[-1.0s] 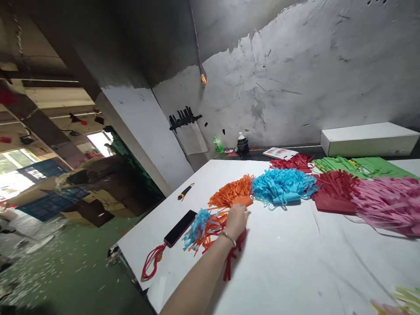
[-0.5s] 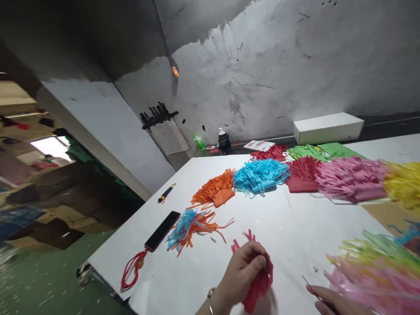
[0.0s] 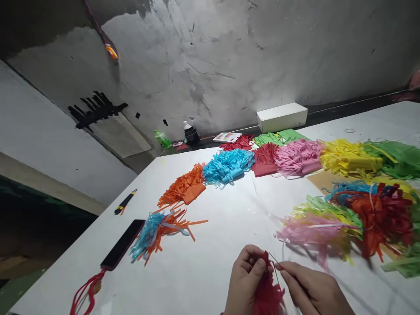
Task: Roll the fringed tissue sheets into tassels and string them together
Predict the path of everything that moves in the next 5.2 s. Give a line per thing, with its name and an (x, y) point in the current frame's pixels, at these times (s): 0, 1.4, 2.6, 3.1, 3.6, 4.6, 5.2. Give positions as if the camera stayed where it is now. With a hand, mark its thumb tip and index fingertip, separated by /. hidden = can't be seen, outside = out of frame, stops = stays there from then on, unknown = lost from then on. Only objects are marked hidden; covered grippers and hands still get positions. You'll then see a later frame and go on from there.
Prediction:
red tissue tassel: (268, 290) (278, 298) hidden hidden hidden (309, 254) (309, 254)
blue tissue tassel: (147, 236) (147, 236) (147, 236) (183, 242) (242, 283) (254, 296) (250, 301)
orange tissue tassel: (169, 228) (169, 228) (169, 228) (198, 230) (253, 256) (268, 285) (269, 305)
long metal needle: (274, 259) (275, 264) hidden hidden hidden hidden (260, 265)
thin white ribbon: (283, 249) (304, 263) hidden hidden hidden (315, 241) (315, 249)
left hand: (265, 261)/(263, 258) (278, 277)/(279, 282) (202, 211)/(204, 211) (185, 228)/(185, 229) (249, 260)/(247, 261) (249, 265)/(255, 259) (252, 265)/(255, 269)

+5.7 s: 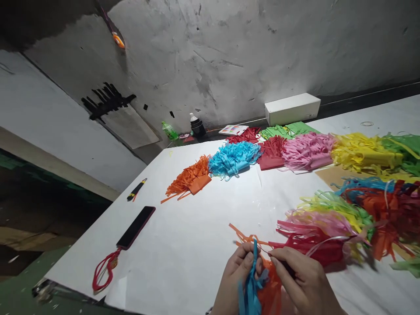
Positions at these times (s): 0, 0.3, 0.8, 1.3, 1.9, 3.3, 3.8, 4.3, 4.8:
blue tissue tassel: (251, 287) (251, 286) (265, 286) (270, 290) (287, 303) (295, 295) (295, 300) (293, 303) (293, 306)
orange tissue tassel: (270, 289) (270, 288) (273, 292) (261, 252) (250, 247) (272, 260) (271, 280) (274, 288) (272, 283)
long metal needle: (264, 250) (264, 251) (263, 253) hidden hidden (284, 242) (278, 255) hidden hidden
thin white ribbon: (322, 242) (321, 241) (323, 242) (323, 237) hidden (319, 233) (316, 234) stops
left hand: (255, 252)/(259, 256) (256, 253)/(260, 255) (266, 263)/(272, 264) (251, 267)/(257, 266) (289, 268)/(292, 271) (273, 264)/(281, 260) (265, 257)/(265, 253) (274, 272)/(270, 272) (277, 276)/(279, 273)
right hand: (276, 261)/(267, 261) (277, 263)/(267, 262) (268, 259)/(266, 263) (292, 273)/(280, 259) unknown

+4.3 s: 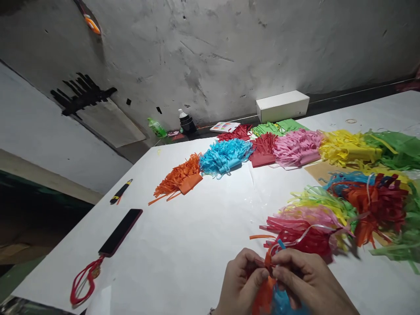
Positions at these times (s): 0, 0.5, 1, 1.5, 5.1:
blue tissue tassel: (283, 300) (283, 305) (295, 277) (394, 239) hidden
orange tissue tassel: (265, 289) (262, 284) (275, 241) (352, 211) hidden
multicolored tassel garland: (348, 214) (348, 214) (353, 221) (384, 211) hidden
thin white ribbon: (306, 231) (306, 233) (233, 225) (249, 243) (332, 217)
left hand: (265, 271)/(262, 270) (268, 275)/(270, 271) (177, 207)/(171, 215) (190, 208)/(188, 214) unknown
right hand: (272, 267)/(268, 272) (271, 267)/(266, 270) (298, 231)/(293, 235) (284, 220)/(269, 198) (347, 220)/(335, 212)

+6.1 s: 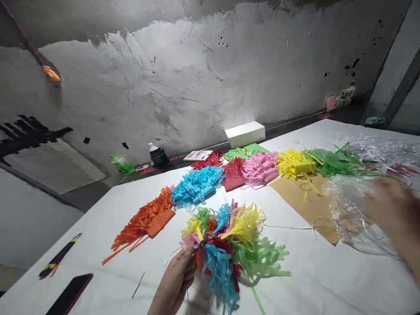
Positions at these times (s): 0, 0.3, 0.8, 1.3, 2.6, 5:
blue tissue tassel: (219, 271) (220, 273) (197, 290) (205, 290) (208, 303) hidden
orange tissue tassel: (200, 258) (200, 258) (191, 253) (191, 283) (195, 295) (218, 269)
multicolored tassel garland: (226, 248) (226, 246) (226, 255) (233, 267) (242, 275) (216, 248)
thin white ribbon: (292, 227) (301, 229) (277, 211) (290, 228) (260, 236) (294, 236)
left hand: (194, 243)/(188, 259) (191, 244)/(187, 263) (200, 254)/(195, 253) (201, 259)/(199, 269) (204, 266)/(201, 275) (220, 226)/(224, 230)

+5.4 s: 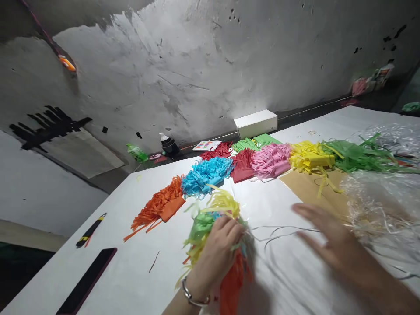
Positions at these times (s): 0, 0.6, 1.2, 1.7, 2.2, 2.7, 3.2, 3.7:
orange tissue tassel: (233, 280) (279, 291) (268, 295) (268, 294) (271, 300) (277, 304) (278, 301) (282, 293)
multicolored tassel garland: (217, 245) (243, 265) (242, 268) (246, 267) (248, 268) (250, 269) (256, 267) (253, 270)
thin white ribbon: (282, 231) (305, 223) (298, 227) (298, 228) (299, 229) (301, 229) (308, 227) (308, 226)
left hand: (239, 232)/(246, 235) (250, 263)/(253, 264) (235, 257)/(237, 257) (241, 267)/(248, 262) (260, 282)/(265, 277) (265, 289)/(258, 283) (258, 273)/(255, 266) (244, 258)/(251, 254)
right hand: (286, 237)/(278, 212) (260, 249)/(268, 267) (266, 255)/(276, 276) (276, 253)/(274, 271) (276, 266)/(276, 286) (274, 268)/(277, 290) (275, 268)/(281, 290) (272, 255)/(272, 269)

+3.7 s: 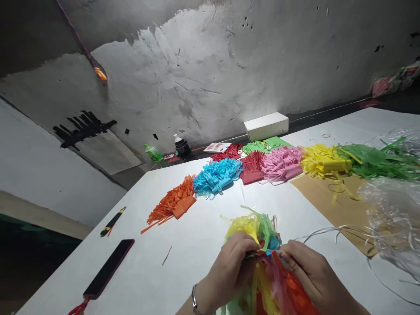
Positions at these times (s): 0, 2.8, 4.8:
orange tissue tassel: (294, 296) (280, 301) (242, 267)
multicolored tassel garland: (264, 270) (275, 281) (237, 259)
thin white ribbon: (322, 231) (323, 237) (277, 243)
left hand: (255, 257)/(262, 253) (269, 314)/(269, 264) (243, 260)/(240, 242)
right hand: (283, 257)/(283, 272) (262, 270)/(271, 264) (299, 261)/(291, 255)

